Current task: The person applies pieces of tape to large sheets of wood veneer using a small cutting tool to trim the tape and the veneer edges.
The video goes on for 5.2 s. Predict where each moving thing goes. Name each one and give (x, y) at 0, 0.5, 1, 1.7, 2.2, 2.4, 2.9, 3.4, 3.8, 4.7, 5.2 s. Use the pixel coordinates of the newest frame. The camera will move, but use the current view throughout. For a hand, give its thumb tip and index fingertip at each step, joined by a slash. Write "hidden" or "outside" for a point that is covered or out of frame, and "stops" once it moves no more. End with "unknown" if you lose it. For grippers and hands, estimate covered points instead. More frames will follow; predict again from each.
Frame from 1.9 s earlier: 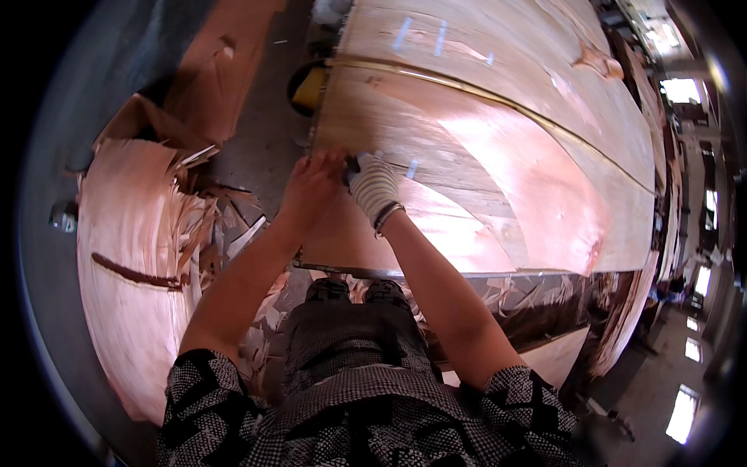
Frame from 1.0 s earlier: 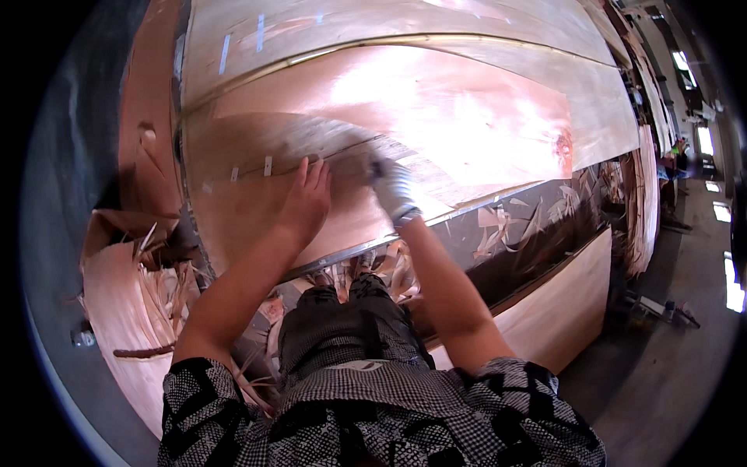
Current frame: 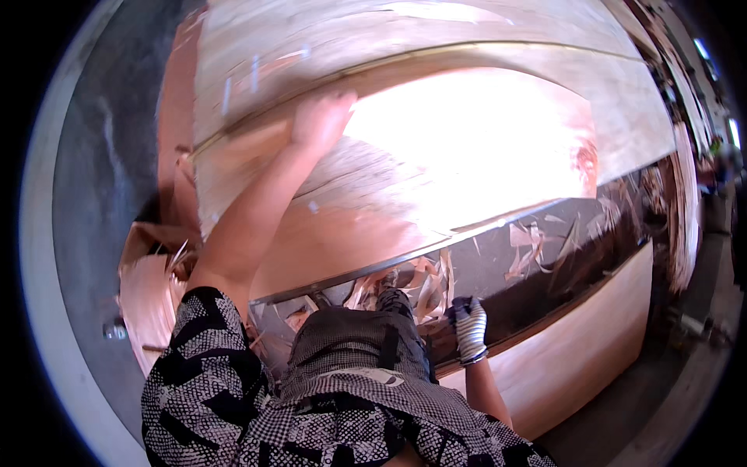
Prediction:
long bamboo stick: (432, 49) (432, 49) (432, 49) (501, 88) (307, 1) (299, 20) (234, 45) (249, 5) (201, 111) hidden hidden
large taped veneer sheet: (409, 29) (409, 29) (409, 29) (409, 29) (409, 29) (409, 29) (409, 29) (419, 61) (401, 39) (439, 150) (479, 272)
pink veneer offcut: (455, 128) (116, 213) (210, 400) (210, 400) (210, 400) (210, 400) (210, 400) (210, 400) (210, 400) (210, 400) hidden
small dark cutting knife: (458, 308) (380, 254) (248, 172) (263, 225) hidden hidden hidden hidden hidden (171, 245) (276, 456)
left hand: (329, 111)/(330, 101) (112, 323)/(116, 330) (140, 376)/(143, 381) (133, 176)/(138, 172) (177, 55)/(184, 51) (177, 66)/(186, 63) outside (230, 17)/(234, 18) outside (237, 73)/(238, 79) (269, 285)/(271, 282)
right hand: (453, 301)/(452, 302) (364, 251)/(368, 252) (246, 173)/(247, 162) (295, 179)/(301, 180) (180, 150)/(189, 148) (178, 148)/(186, 141) (161, 133)/(169, 131) (155, 123)/(162, 124) (155, 125)/(158, 131) (169, 228)/(172, 225) (275, 448)/(279, 446)

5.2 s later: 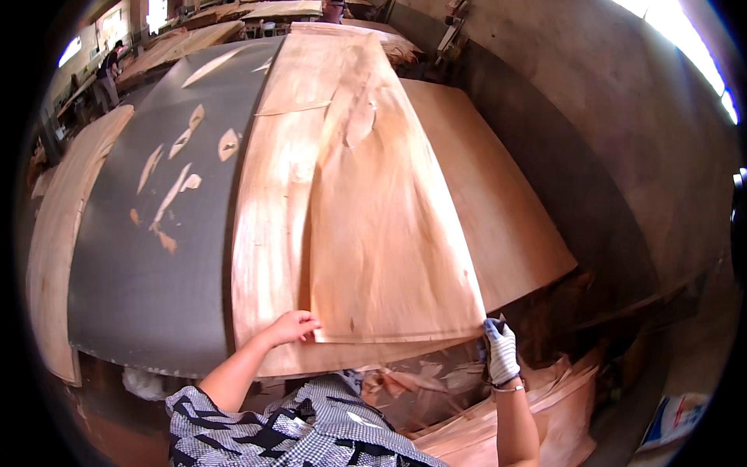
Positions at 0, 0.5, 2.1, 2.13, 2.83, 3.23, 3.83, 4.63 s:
large taped veneer sheet: (350, 198) (409, 197) (449, 209) (448, 211) (440, 228) (440, 252) (448, 288) (451, 289)
small dark cutting knife: (500, 323) (568, 281) (562, 270) (561, 271) (554, 284) hidden hidden hidden
left hand: (320, 323)/(319, 327) (437, 295)/(434, 297) (474, 299)/(471, 299) (472, 300)/(469, 299) (447, 330)/(442, 329) (451, 329)/(442, 330) (449, 330)/(447, 334) (452, 331)/(451, 334)
right hand: (488, 323)/(487, 323) (558, 282)/(558, 283) (558, 272)/(558, 269) (557, 273)/(556, 270) (548, 284)/(550, 285) (546, 282)/(545, 283) (546, 287)/(545, 284) (544, 289)/(544, 285)

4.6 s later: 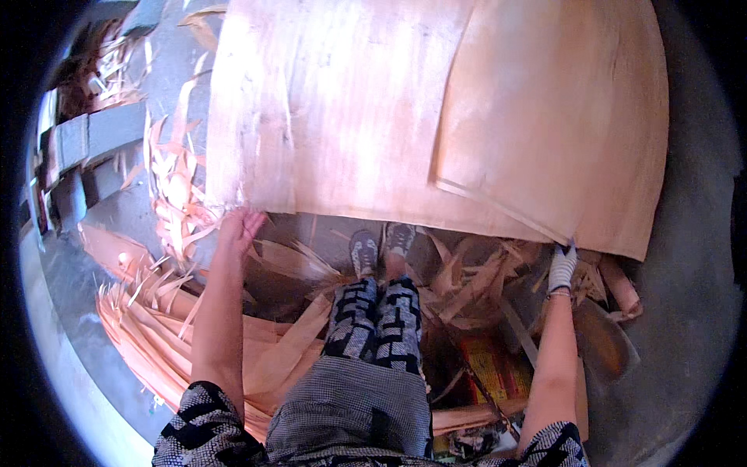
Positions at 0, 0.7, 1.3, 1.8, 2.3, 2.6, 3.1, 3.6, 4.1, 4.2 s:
long bamboo stick: (488, 397) (498, 272) (580, 259) (658, 93) hidden hidden hidden outside outside outside
large taped veneer sheet: (414, 105) (464, 18) (492, 19) (505, 16) outside stops
left hand: (243, 202)/(248, 205) (257, 262)/(257, 256) (382, 224)/(390, 196) (366, 224)/(364, 204) (349, 293)/(345, 279) (259, 281)/(260, 264) (200, 144)/(215, 130) outside outside outside
right hand: (557, 243)/(566, 235) (465, 318)/(473, 310) (569, 285)/(574, 286) (616, 268)/(611, 276) (588, 338)/(580, 345) (553, 347)/(540, 363) (417, 210)/(409, 235) (342, 287)/(340, 317) (118, 281)/(127, 304) (119, 280)/(126, 305)

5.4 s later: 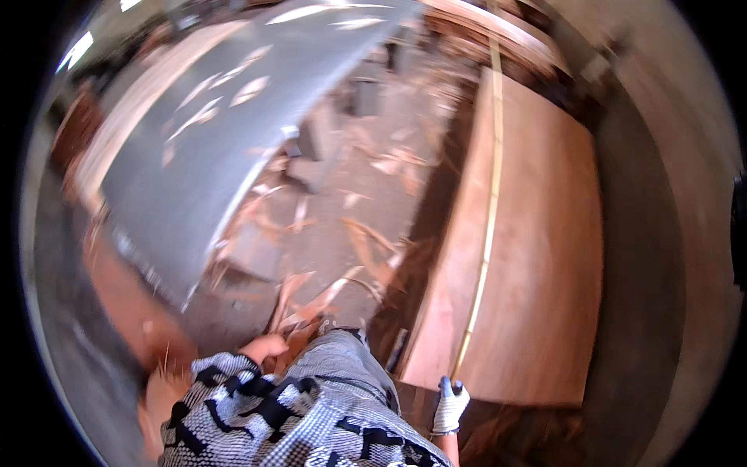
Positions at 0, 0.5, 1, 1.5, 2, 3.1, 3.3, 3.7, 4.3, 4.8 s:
long bamboo stick: (494, 204) (299, 115) (172, 156) (98, 156) (83, 160) (81, 171) (81, 163) (85, 164) (90, 157) (90, 157)
large split veneer sheet: (146, 93) (146, 93) (146, 93) (146, 93) (146, 93) (146, 93) (146, 93) (146, 93) (118, 170) (93, 158)
small dark cutting knife: hidden hidden (167, 274) hidden hidden (96, 211) (102, 218) (96, 214) (86, 207) (79, 201)
left hand: (288, 349)/(284, 350) (236, 355)/(242, 351) (141, 318)/(149, 319) (88, 291)/(92, 294) (73, 270)/(77, 275) (74, 216)/(76, 221) (73, 208)/(75, 212) (77, 213)/(79, 216) (78, 214)/(81, 212) (84, 196)/(85, 201)
right hand: (444, 379)/(444, 388) (292, 302)/(294, 314) (160, 248)/(165, 251) (94, 227)/(97, 228) (81, 216)/(84, 217) (97, 205)/(98, 207) (100, 219)/(103, 219) (113, 237)/(117, 236) (108, 234)/(110, 236) (77, 200)/(82, 201)

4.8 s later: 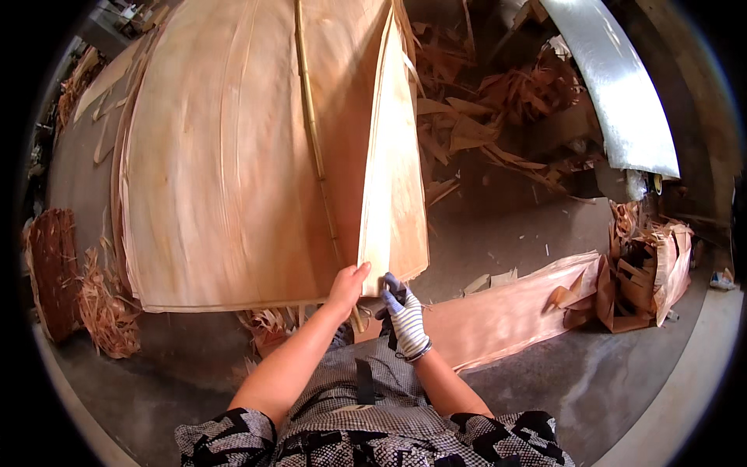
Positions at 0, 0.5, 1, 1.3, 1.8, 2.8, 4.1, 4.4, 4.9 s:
long bamboo stick: (312, 128) (312, 128) outside (290, 313) (246, 364) hidden hidden hidden hidden
large split veneer sheet: (280, 152) (267, 105) (301, 112) (257, 132) (181, 158) (330, 121) (654, 102) (644, 95) (639, 93)
small dark cutting knife: (391, 287) (415, 299) (372, 305) (337, 309) (263, 314) (533, 353) (688, 206) (680, 188) (670, 160)
left hand: (367, 266)/(372, 272) (310, 268)/(312, 263) (225, 284)/(226, 275) (168, 277)/(169, 267) (219, 292)/(229, 299) (272, 316)/(281, 312) (600, 157)/(595, 156) (603, 159)/(595, 153) (606, 144)/(598, 134)
right hand: (384, 291)/(387, 279) (400, 298)/(404, 292) (324, 309)/(320, 304) (303, 321)/(299, 309) (250, 315)/(258, 314) (521, 346)/(521, 344) (685, 203)/(684, 202) (675, 183)/(677, 185) (667, 159)/(668, 160)

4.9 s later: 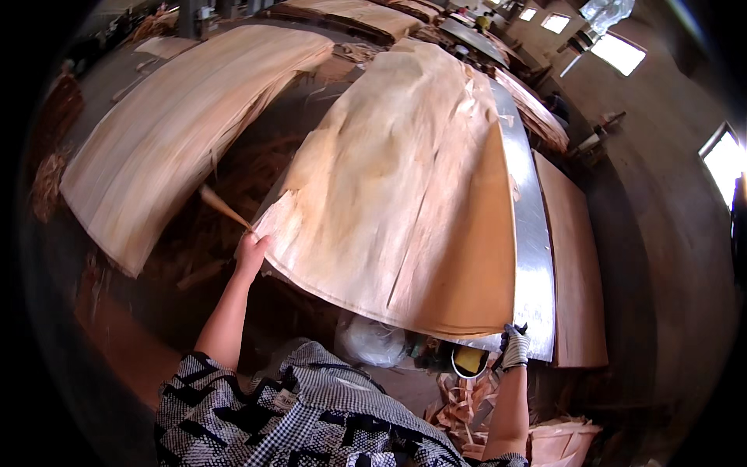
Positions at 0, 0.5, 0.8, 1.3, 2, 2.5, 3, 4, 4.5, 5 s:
long bamboo stick: hidden hidden hidden hidden (489, 336) (513, 358) (527, 355) (540, 263) (506, 233) (494, 215)
large split veneer sheet: (403, 198) (406, 203) (403, 197) (398, 195) (427, 174) (448, 188) (463, 204) (469, 227) (457, 234) (460, 202)
small dark cutting knife: (517, 330) (515, 334) (514, 338) (508, 335) (491, 350) (511, 358) (527, 364) (493, 356) (469, 350) (462, 339)
left hand: (271, 240)/(268, 227) (249, 242)/(248, 240) (258, 256)/(260, 251) (261, 255)/(260, 254) (308, 278)/(308, 280) (296, 273)/(297, 275) (322, 284)/(321, 289) (336, 285)/(339, 293) (342, 289)/(344, 295) (314, 284)/(318, 286)
right hand: (508, 328)/(512, 330) (503, 329)/(506, 332) (502, 333)/(506, 334) (496, 335)/(499, 337) (480, 344)/(483, 349) (507, 368)/(508, 374) (524, 359)/(522, 365) (519, 368)/(517, 374) (470, 342)/(464, 342) (451, 332)/(455, 331)

